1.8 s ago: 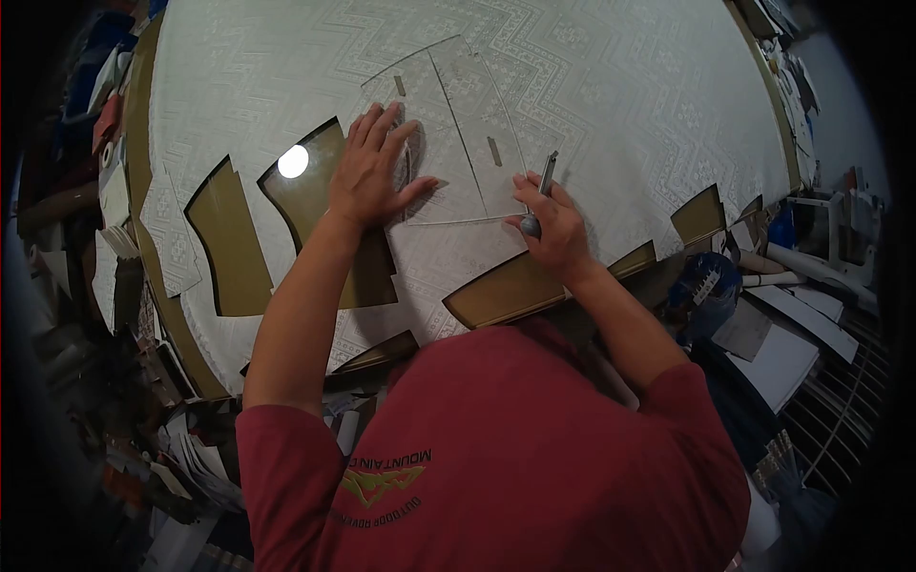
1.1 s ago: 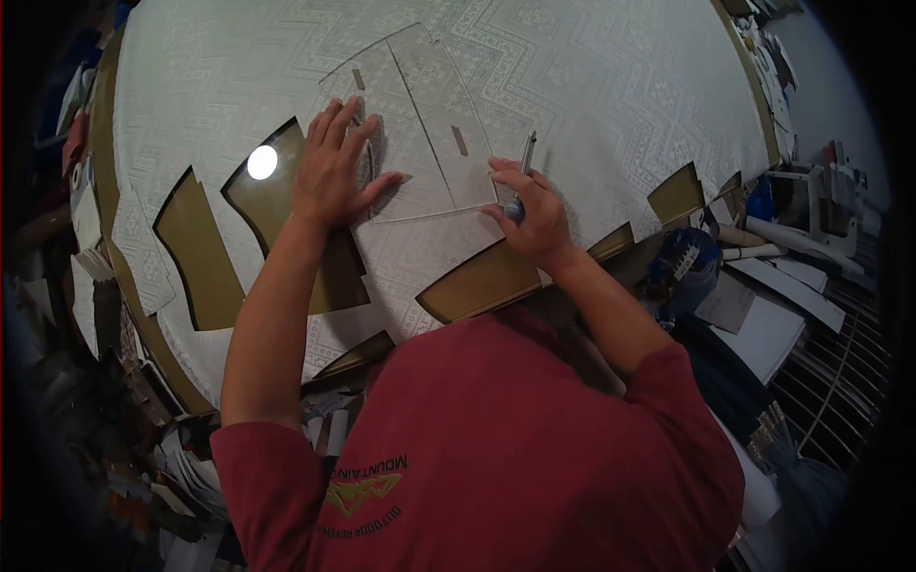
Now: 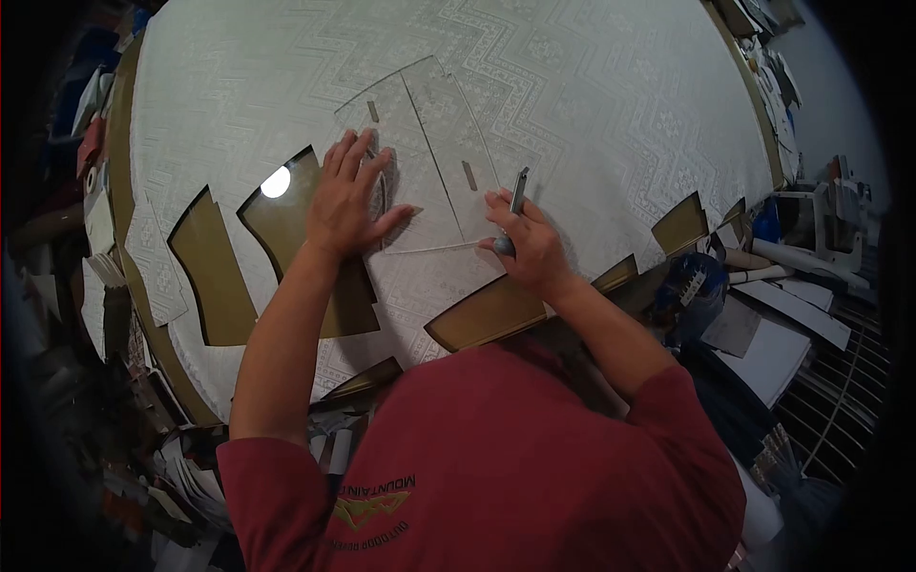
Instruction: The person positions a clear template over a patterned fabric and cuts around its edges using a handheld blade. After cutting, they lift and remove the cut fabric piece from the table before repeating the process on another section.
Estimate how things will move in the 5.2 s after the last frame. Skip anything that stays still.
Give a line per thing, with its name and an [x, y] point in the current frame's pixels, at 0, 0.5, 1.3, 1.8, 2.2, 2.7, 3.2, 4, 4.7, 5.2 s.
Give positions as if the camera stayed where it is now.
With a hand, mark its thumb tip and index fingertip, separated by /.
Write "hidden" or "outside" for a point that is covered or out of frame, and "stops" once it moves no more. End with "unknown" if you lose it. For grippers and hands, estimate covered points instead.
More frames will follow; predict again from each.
gray-handled cutting knife: [514, 210] [514, 211] [514, 210] [513, 210] [515, 209] [514, 211] [514, 211] [513, 210] [549, 242] [538, 232]

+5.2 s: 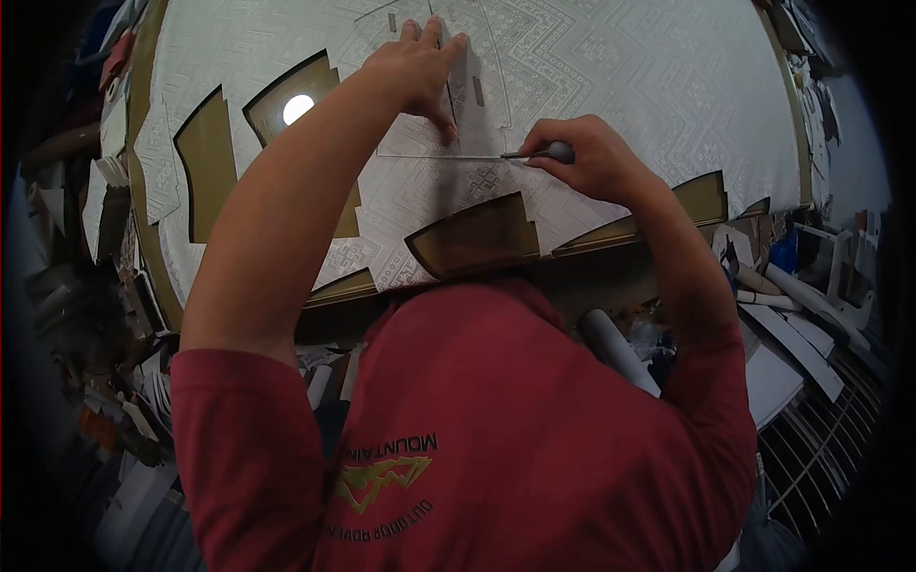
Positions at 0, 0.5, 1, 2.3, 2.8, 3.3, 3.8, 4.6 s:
gray-handled cutting knife: [541, 153] [384, 154] [534, 177] [548, 137] [556, 122] [547, 124] [546, 118] [548, 139]
right hand: [534, 164]/[530, 152] [400, 166]/[396, 155] [522, 175]/[529, 167] [531, 139]/[541, 128] [546, 134]/[542, 124] [544, 130]/[538, 121] [541, 130]/[539, 122] [537, 134]/[543, 132]

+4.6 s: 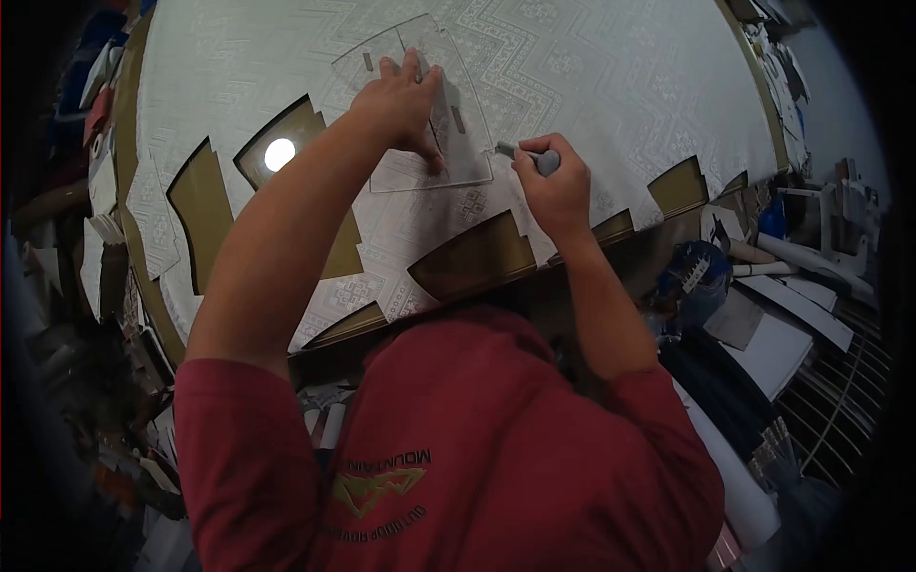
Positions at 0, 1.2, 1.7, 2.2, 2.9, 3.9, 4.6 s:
gray-handled cutting knife: [528, 156] [471, 34] [466, 6] [476, 27] [452, 10] [330, 38] [471, 194]
left hand: [432, 168]/[432, 67] [431, 158]/[431, 68] [430, 165]/[429, 67] [429, 167]/[429, 66] [429, 146]/[430, 66] [423, 133]/[427, 72] [412, 162]/[442, 76]
right hand: [518, 153]/[523, 150] [457, 34]/[465, 30] [462, 16]/[457, 10] [461, 30]/[465, 25] [437, 10]/[447, 6] [336, 51]/[328, 45] [467, 186]/[469, 174]

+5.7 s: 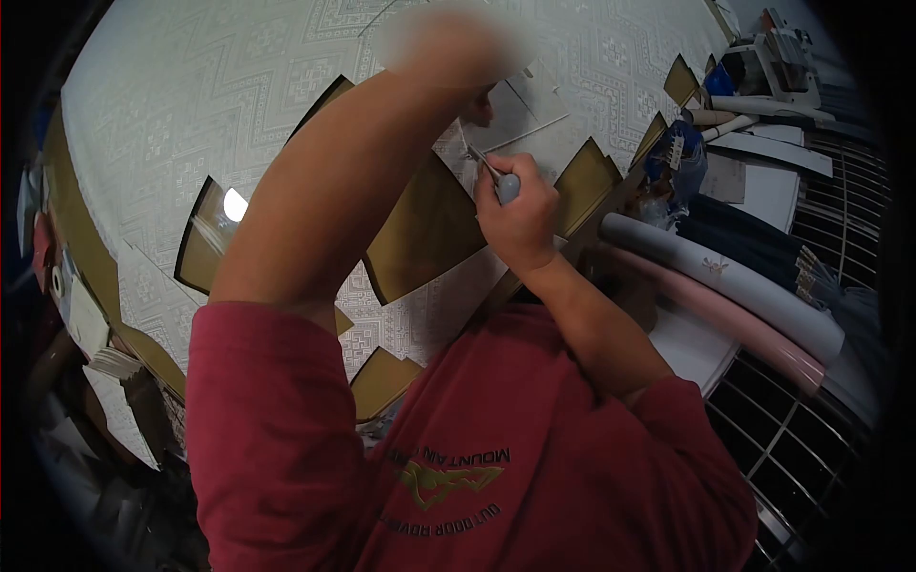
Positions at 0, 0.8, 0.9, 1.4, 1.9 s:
gray-handled cutting knife: [494, 173] [469, 97] [469, 94] [412, 46] [456, 153]
left hand: [481, 116]/[482, 30] [442, 72]/[450, 8] [437, 66]/[435, 11] [411, 40]/[393, 23] [418, 51]/[396, 27]
right hand: [480, 168]/[491, 162] [457, 93]/[467, 86] [457, 90]/[466, 83] [398, 46]/[399, 31] [457, 163]/[453, 143]

